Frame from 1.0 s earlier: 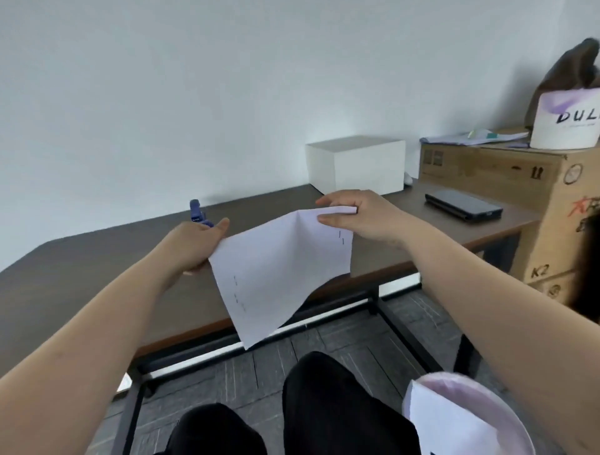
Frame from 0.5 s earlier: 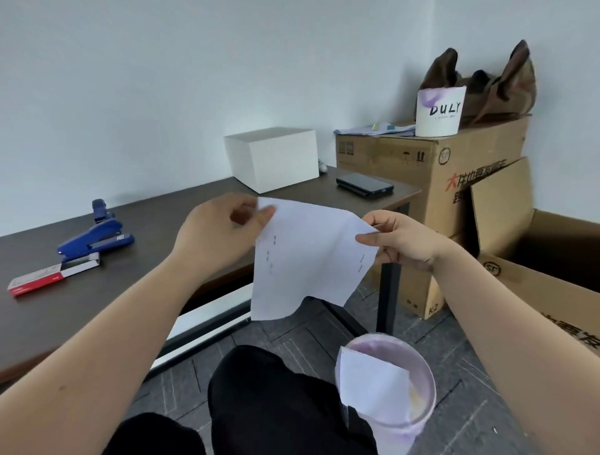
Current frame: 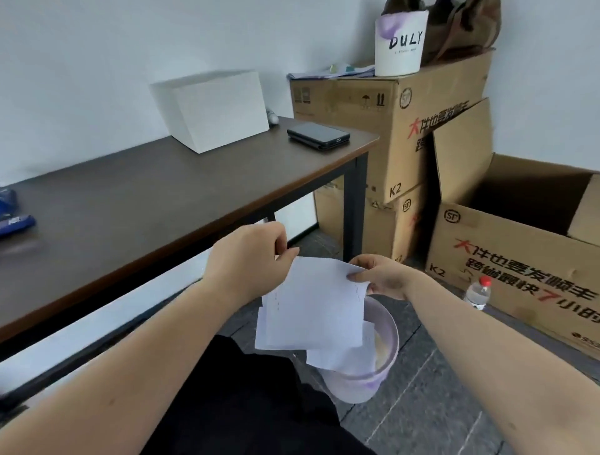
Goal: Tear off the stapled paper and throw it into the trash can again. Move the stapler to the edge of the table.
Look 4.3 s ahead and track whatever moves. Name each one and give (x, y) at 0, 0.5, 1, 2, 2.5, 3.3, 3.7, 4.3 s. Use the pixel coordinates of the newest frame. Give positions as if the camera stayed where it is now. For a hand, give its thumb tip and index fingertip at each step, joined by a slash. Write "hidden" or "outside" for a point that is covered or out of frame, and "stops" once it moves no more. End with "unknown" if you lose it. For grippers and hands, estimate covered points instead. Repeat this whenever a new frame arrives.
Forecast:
stapled white paper: (312, 304) (323, 331) (339, 344) (305, 317) hidden hidden hidden hidden
blue stapler: (9, 216) (9, 216) (9, 216) (9, 216) (9, 216) outside (26, 201) (31, 190)
left hand: (296, 240)/(281, 246) (310, 286)/(303, 294) (308, 302)/(302, 307) (223, 173)/(224, 180) outside outside (23, 177)/(14, 185) (16, 174)/(24, 172)
right hand: (350, 282)/(345, 276) (340, 315)/(344, 316) (368, 320)/(369, 316) (239, 164)/(250, 170) (98, 190)/(108, 196) (50, 193)/(58, 196) (56, 181)/(59, 183) (61, 173)/(69, 176)

